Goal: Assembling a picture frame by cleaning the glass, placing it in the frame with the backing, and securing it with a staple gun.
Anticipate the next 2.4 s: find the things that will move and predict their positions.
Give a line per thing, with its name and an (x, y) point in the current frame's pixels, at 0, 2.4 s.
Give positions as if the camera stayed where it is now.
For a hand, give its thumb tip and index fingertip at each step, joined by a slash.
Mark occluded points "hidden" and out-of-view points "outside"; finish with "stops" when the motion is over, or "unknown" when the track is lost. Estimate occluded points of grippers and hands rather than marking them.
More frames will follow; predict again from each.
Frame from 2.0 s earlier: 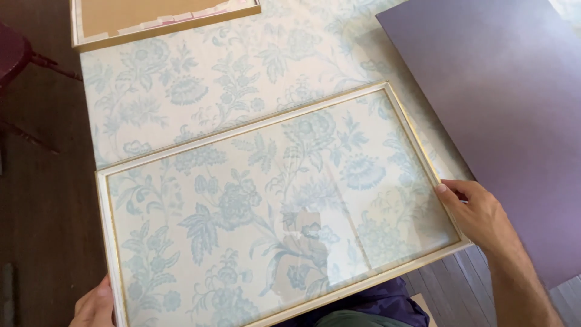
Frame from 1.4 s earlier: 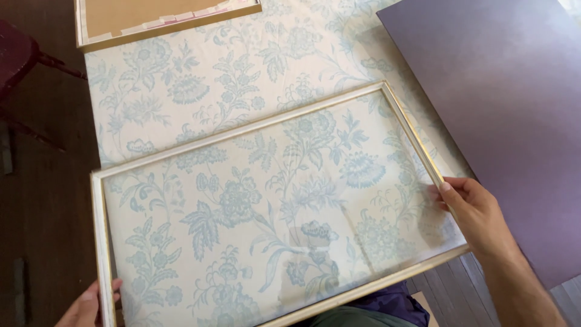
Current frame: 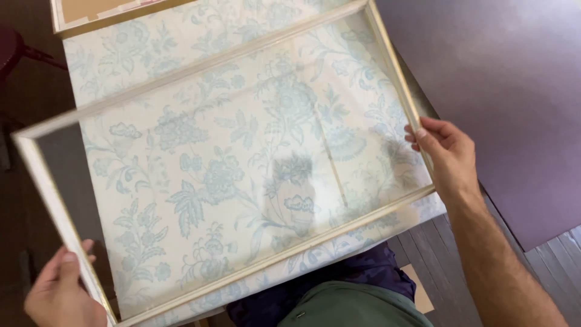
white and gold picture frame with glass: (241, 159) (264, 182)
purple backing board with brown taped reverse: (499, 95) (409, 17)
left hand: (72, 252)/(71, 243) (95, 300)/(91, 291)
right hand: (418, 132)/(417, 121) (471, 104)/(447, 57)

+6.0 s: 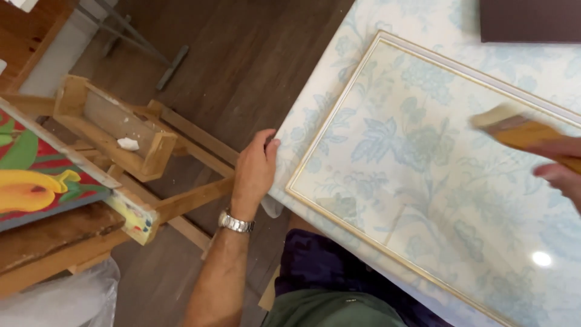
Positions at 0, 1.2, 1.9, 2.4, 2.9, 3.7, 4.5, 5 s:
paintbrush with wooden handle: hidden (325, 232) outside outside outside outside outside (415, 81)
left hand: (273, 142)/(273, 136) (274, 141)/(275, 145) (340, 23)/(337, 25) (331, 27)/(319, 42) (333, 33)/(331, 33) (346, 32)/(340, 31) (348, 41)/(341, 24) (339, 44)/(336, 28)

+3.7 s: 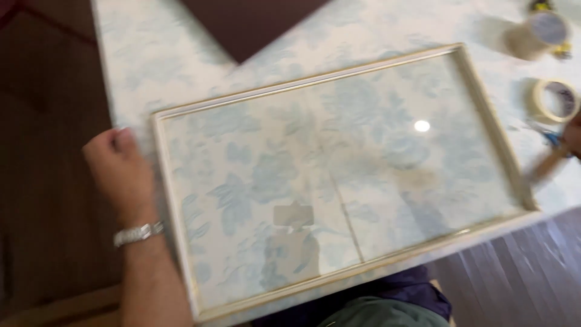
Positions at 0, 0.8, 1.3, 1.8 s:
paintbrush with wooden handle: (547, 165) (509, 36) (209, 149) (518, 77)
left hand: (124, 136)/(120, 137) (134, 141)/(113, 132) (129, 147)/(112, 137) (125, 178)/(130, 163)
right hand: (530, 118)/(538, 102) (493, 33)/(484, 38) (221, 148)/(220, 147) (510, 113)/(511, 103)

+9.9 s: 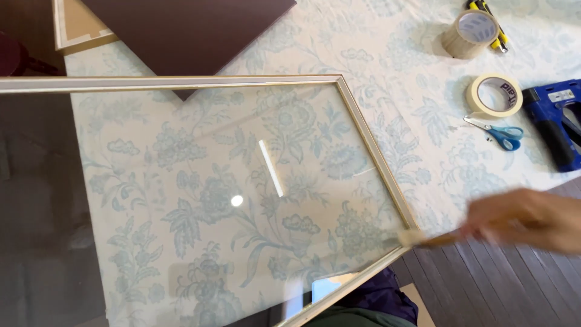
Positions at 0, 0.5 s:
paintbrush with wooden handle: (445, 238) (411, 57)
right hand: (478, 233)/(459, 247) (410, 77)/(402, 63)

